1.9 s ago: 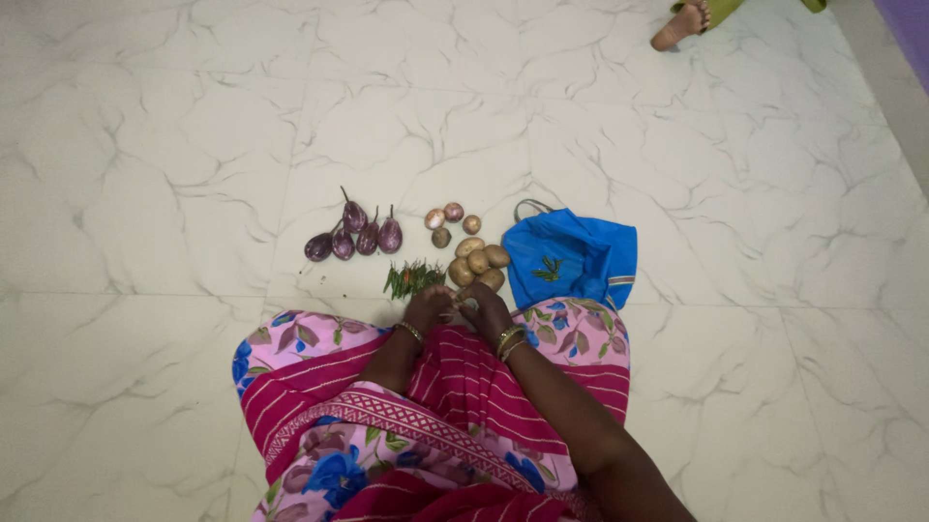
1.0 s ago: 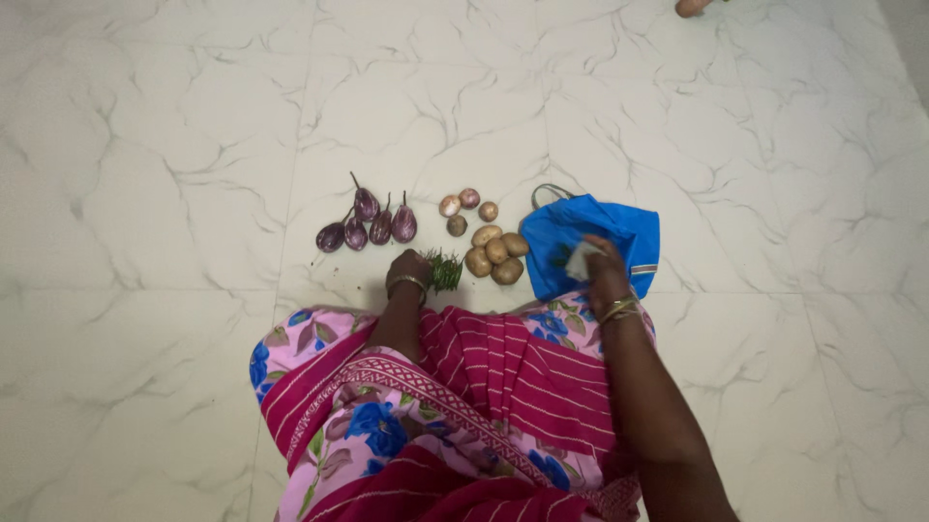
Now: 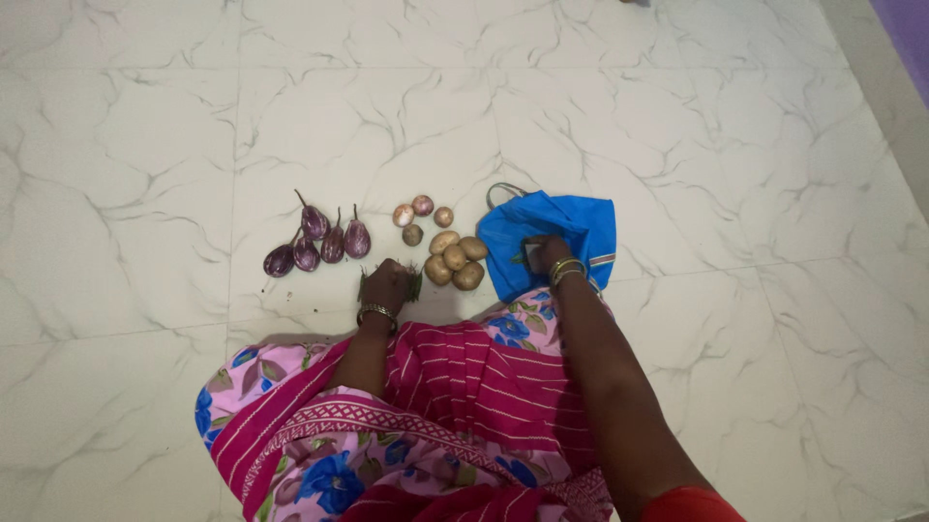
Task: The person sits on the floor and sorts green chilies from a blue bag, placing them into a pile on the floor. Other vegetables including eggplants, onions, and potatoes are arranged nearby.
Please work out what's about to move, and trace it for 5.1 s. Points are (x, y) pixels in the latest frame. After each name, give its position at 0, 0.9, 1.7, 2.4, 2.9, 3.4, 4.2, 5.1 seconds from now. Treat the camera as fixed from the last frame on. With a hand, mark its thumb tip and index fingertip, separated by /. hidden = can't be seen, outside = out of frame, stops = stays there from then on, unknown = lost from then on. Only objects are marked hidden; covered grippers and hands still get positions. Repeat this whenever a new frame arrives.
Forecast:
small translucent white plastic bag: (531, 252) (433, 292) stops
left hand: (407, 271)/(401, 273) (419, 285)/(426, 288) (430, 294)/(428, 296) stops
right hand: (530, 249)/(521, 239) (448, 295)/(428, 277) (445, 302)/(434, 275) (441, 297)/(435, 282) (440, 302)/(435, 286) (445, 299)/(437, 282) (439, 296)/(435, 282) (439, 298)/(432, 288)

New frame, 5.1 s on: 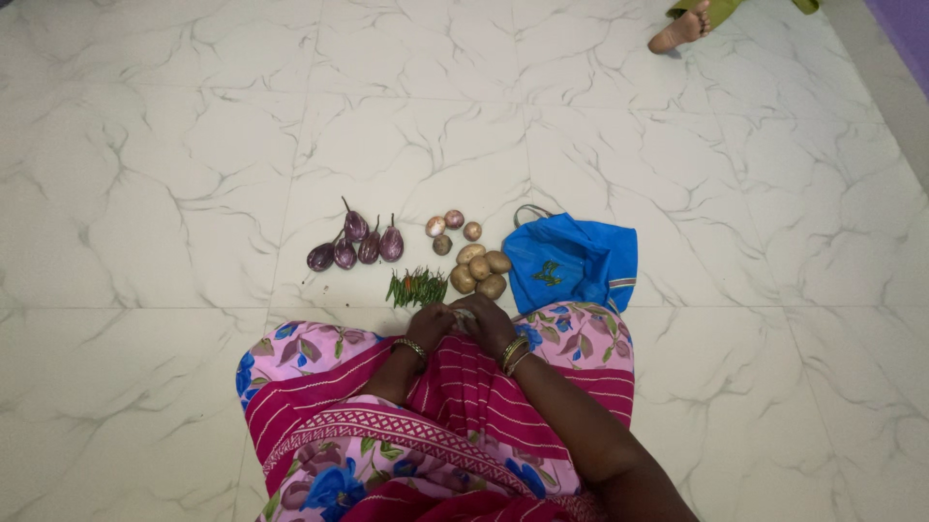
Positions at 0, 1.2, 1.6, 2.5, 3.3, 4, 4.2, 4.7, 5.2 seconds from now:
small translucent white plastic bag: (462, 316) (462, 317) (462, 314) (465, 311) (487, 299) (466, 306) stops
left hand: (453, 315)/(452, 318) (453, 315)/(453, 319) (451, 314)/(452, 317) (455, 310)/(456, 302) (443, 297)/(445, 300) (450, 294)/(453, 294) (451, 296)/(454, 295) (448, 297)/(448, 295) (455, 301)/(452, 294)
right hand: (463, 317)/(457, 307) (462, 317)/(458, 308) (462, 315)/(460, 305) (465, 312)/(467, 303) (494, 293)/(500, 267) (469, 301)/(468, 283) (477, 301)/(473, 278) (476, 303)/(471, 281) (474, 305)/(464, 284)

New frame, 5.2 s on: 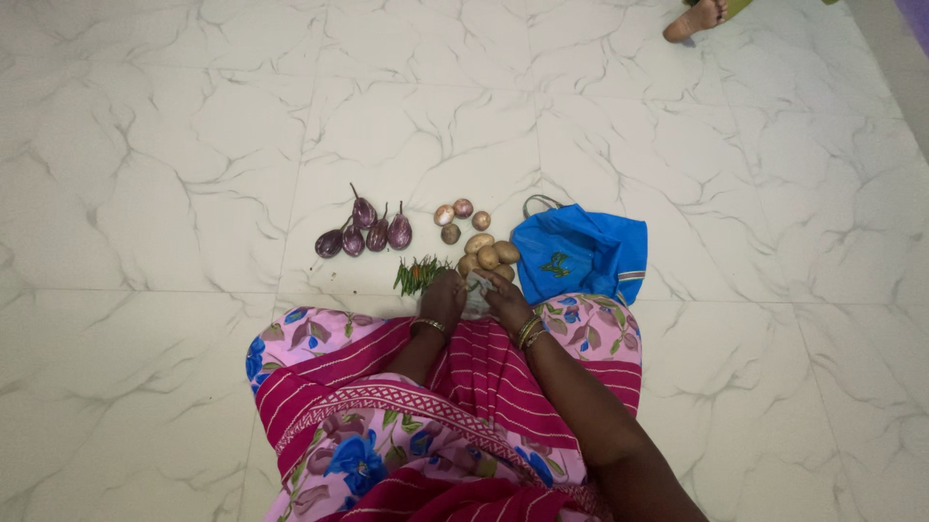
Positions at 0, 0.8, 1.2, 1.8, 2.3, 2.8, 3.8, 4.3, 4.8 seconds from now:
small translucent white plastic bag: (476, 294) (473, 293) (476, 295) (476, 296) (467, 298) (470, 299) (574, 265) (560, 264) (591, 254)
left hand: (465, 289)/(461, 282) (460, 288)/(459, 285) (469, 295)/(466, 291) (470, 297)/(466, 295) (425, 271)/(423, 272) (425, 268)/(420, 273) (462, 286)/(466, 283) stops
right hand: (483, 293)/(473, 272) (481, 292)/(469, 276) (482, 291)/(471, 276) (481, 294)/(469, 281) (479, 296)/(467, 281) (481, 299)/(469, 285) (575, 254)/(575, 249) (552, 269)/(553, 263) (591, 247)/(587, 246)

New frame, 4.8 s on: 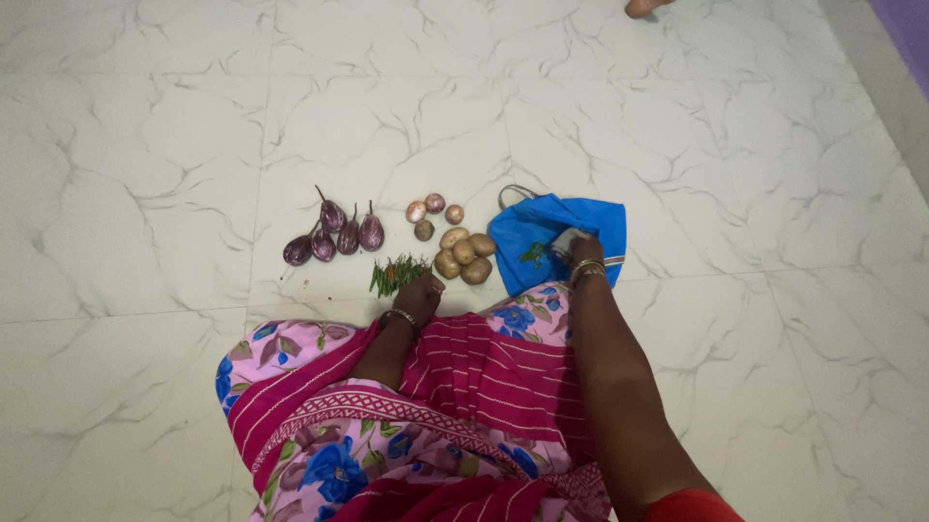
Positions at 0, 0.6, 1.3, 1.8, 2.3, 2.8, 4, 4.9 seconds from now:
small translucent white plastic bag: (568, 244) (534, 252) (470, 288) (459, 289) stops
left hand: (435, 290)/(439, 288) (436, 292)/(439, 288) (454, 286)/(454, 270) (440, 280)/(440, 275) (438, 279)/(439, 276) stops
right hand: (567, 236)/(563, 236) (526, 260)/(532, 259) (478, 284)/(458, 275) (467, 284)/(456, 270) (459, 285)/(455, 269) stops

